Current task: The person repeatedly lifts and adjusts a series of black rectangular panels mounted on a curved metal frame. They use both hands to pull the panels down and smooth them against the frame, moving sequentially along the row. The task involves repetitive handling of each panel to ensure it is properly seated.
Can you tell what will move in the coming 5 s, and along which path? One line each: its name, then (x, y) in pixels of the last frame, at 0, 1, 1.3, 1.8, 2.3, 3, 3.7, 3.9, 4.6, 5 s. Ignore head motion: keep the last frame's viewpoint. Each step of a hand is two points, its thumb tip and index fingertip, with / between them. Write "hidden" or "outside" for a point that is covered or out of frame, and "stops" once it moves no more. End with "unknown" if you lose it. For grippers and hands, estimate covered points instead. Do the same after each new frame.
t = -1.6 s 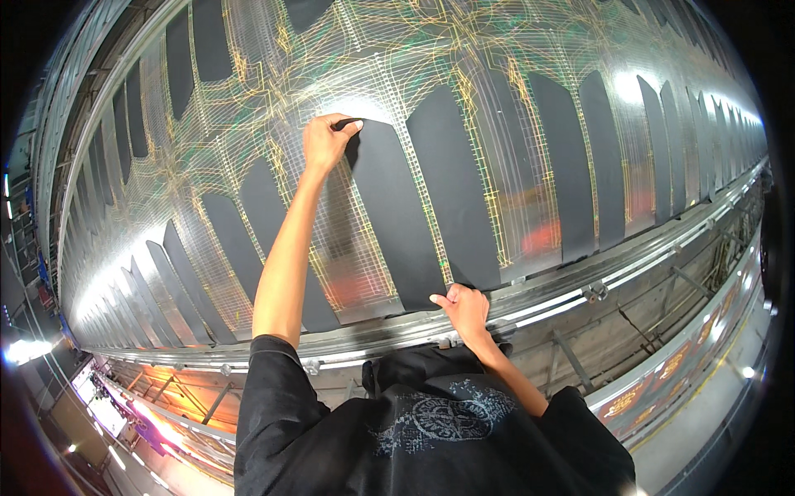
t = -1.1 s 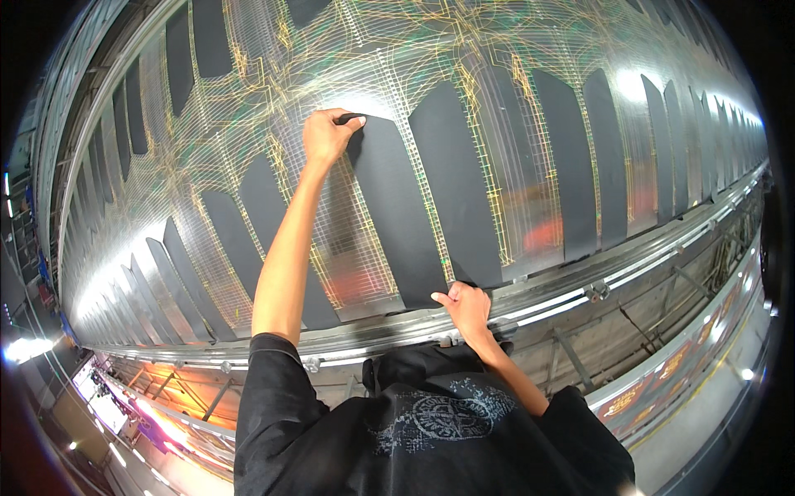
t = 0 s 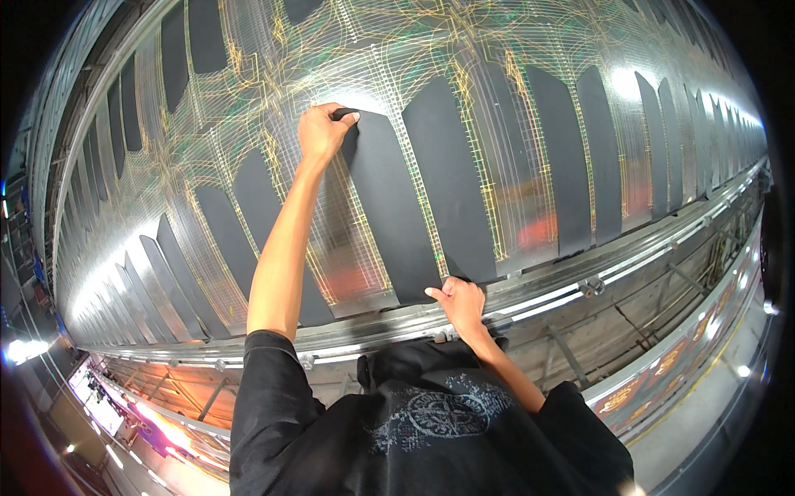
black fabric panel: (391, 206) (391, 205) (391, 205) (389, 205) (391, 205) (389, 204) (387, 200) (387, 200) (393, 220) (391, 251)
left hand: (357, 116)/(349, 114) (352, 114)/(339, 114) (351, 115)/(340, 115) (351, 116)/(338, 115) (351, 116)/(338, 116) (358, 124)/(348, 104) (427, 240)/(417, 206) (446, 287)/(441, 255) (390, 159)/(391, 128) (387, 164)/(390, 132)
right hand: (429, 291)/(448, 296) (430, 292)/(449, 296) (430, 292)/(449, 297) (430, 292)/(449, 296) (429, 292)/(449, 297) (429, 291)/(448, 296) (438, 299)/(454, 307) (450, 299)/(457, 303) (426, 288)/(430, 296) (421, 304)/(436, 317)

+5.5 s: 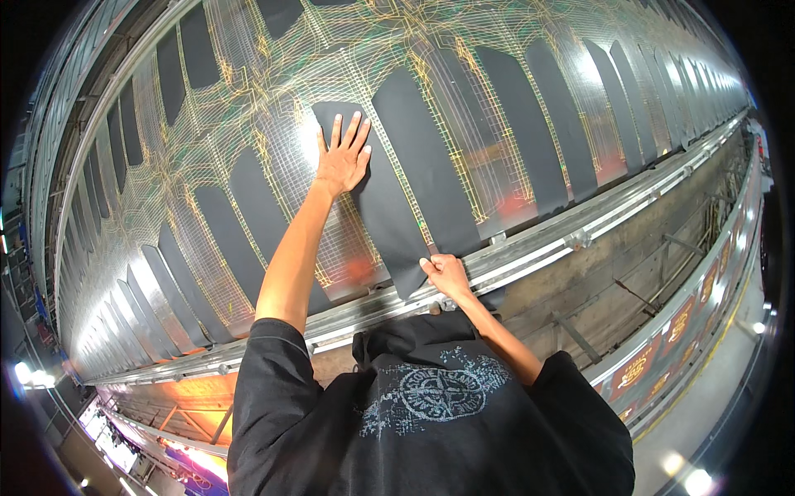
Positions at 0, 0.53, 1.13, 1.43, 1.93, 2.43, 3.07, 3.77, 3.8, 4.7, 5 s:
black fabric panel: (229, 248) (229, 248) (229, 248) (229, 248) (229, 248) (229, 248) (248, 266) (244, 267) (245, 267) (245, 263) (245, 256)
right hand: (421, 260)/(434, 275) (422, 260)/(436, 274) (424, 261)/(441, 270) (429, 262)/(435, 253) (426, 263)/(429, 249) (310, 309)/(319, 305) (300, 308)/(309, 315) (303, 311)/(315, 322) (304, 310)/(315, 321) (301, 308)/(313, 317) (302, 311)/(317, 309)

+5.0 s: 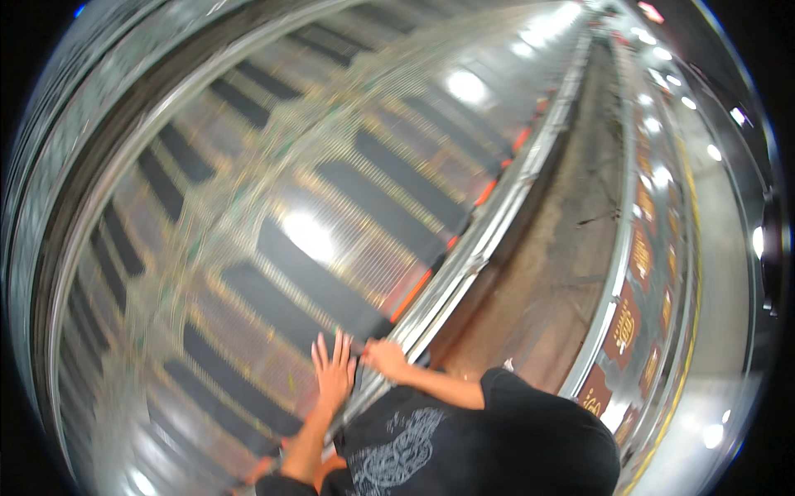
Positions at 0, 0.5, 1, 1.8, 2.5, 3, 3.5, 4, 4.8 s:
left hand: (357, 360)/(350, 337) (350, 361)/(344, 335) (313, 421)/(299, 408) (289, 477)/(292, 472) (255, 453)/(260, 449) stops
right hand: (361, 359)/(373, 351) (363, 358)/(370, 350) (345, 399)/(351, 391) (314, 443)/(322, 443) (332, 381)/(331, 383) (330, 378)/(330, 382) (334, 375)/(333, 377) (333, 377)/(333, 380) (327, 378)/(327, 383)

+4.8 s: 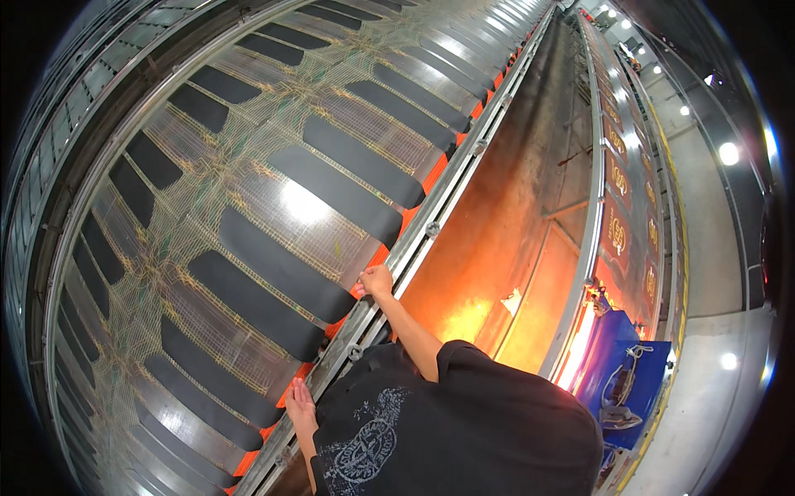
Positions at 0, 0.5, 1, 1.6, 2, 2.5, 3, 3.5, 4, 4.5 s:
left hand: (287, 388)/(291, 382) (289, 389)/(294, 384) (295, 395)/(299, 388) (296, 396)/(300, 390) (295, 398)/(299, 393) (299, 408)/(302, 400) (298, 394)/(303, 389) (301, 387)/(305, 385) (330, 368)/(320, 361) (321, 343)/(293, 327)
right hand: (360, 271)/(360, 277) (360, 276)/(359, 282) (377, 279)/(383, 276) (391, 270)/(392, 272) (408, 264)/(401, 275) (411, 260)/(407, 265) (384, 251)/(385, 251) (358, 286)/(364, 287) (351, 330)/(351, 312) (327, 332)/(315, 300)

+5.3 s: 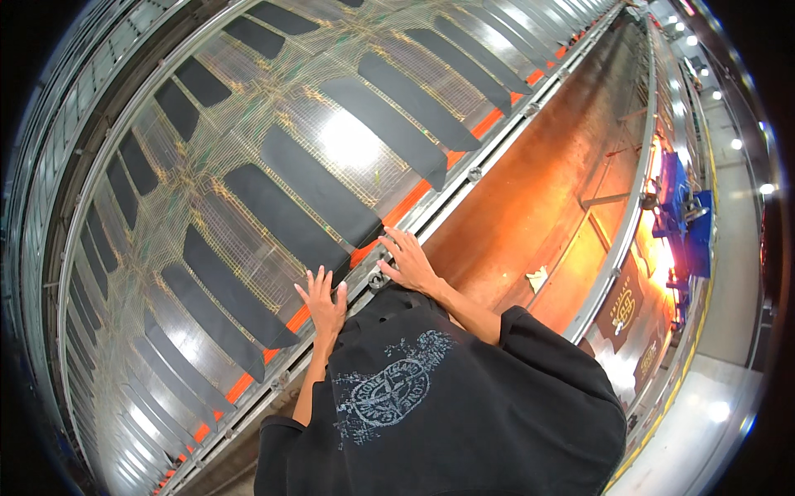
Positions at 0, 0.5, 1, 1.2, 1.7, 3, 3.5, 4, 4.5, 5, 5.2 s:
black fabric panel: hidden hidden (521, 30) (521, 30) (521, 30) (521, 30) (521, 30) (507, 37) stops
left hand: (344, 286)/(330, 273) (405, 243)/(403, 237) (438, 193)/(420, 188) (435, 201)/(415, 212) (517, 121)/(507, 119) (539, 84)/(529, 87) (538, 77)/(538, 86) (541, 62)/(534, 55) (535, 60)/(530, 55) stops
right hand: (380, 265)/(382, 238) (449, 231)/(451, 218) (449, 169)/(449, 157) (459, 174)/(456, 165) (515, 99)/(513, 95) (548, 71)/(545, 75) (558, 64)/(554, 65) (535, 70)/(534, 73) stops

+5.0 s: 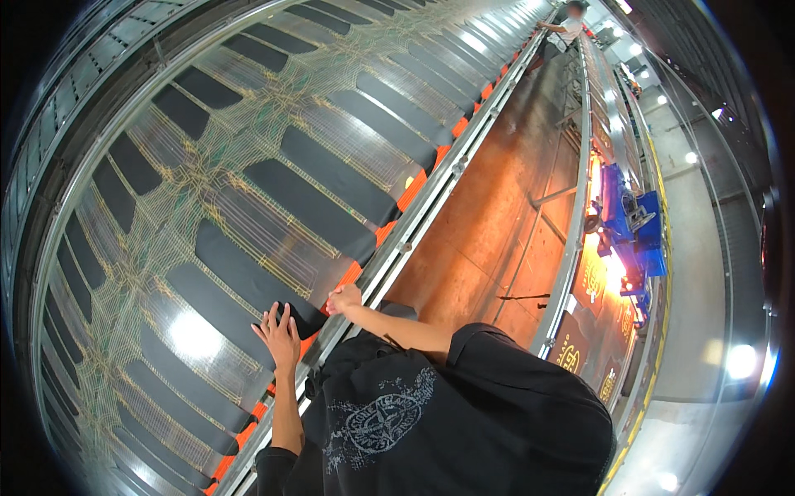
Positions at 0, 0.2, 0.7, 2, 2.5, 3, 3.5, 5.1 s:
left hand: (291, 320)/(287, 305) (292, 319)/(288, 304) (299, 320)/(287, 305) (311, 328)/(287, 307) (311, 331)/(288, 311) (340, 294)/(330, 289) (369, 229)/(362, 212) (377, 244)/(374, 239)
right hand: (331, 292)/(331, 295) (332, 288)/(332, 292) (340, 290)/(340, 297) (337, 291)/(339, 299) (326, 338)/(325, 325) (413, 213)/(411, 213) (391, 208)/(395, 211) (392, 217)/(389, 216)

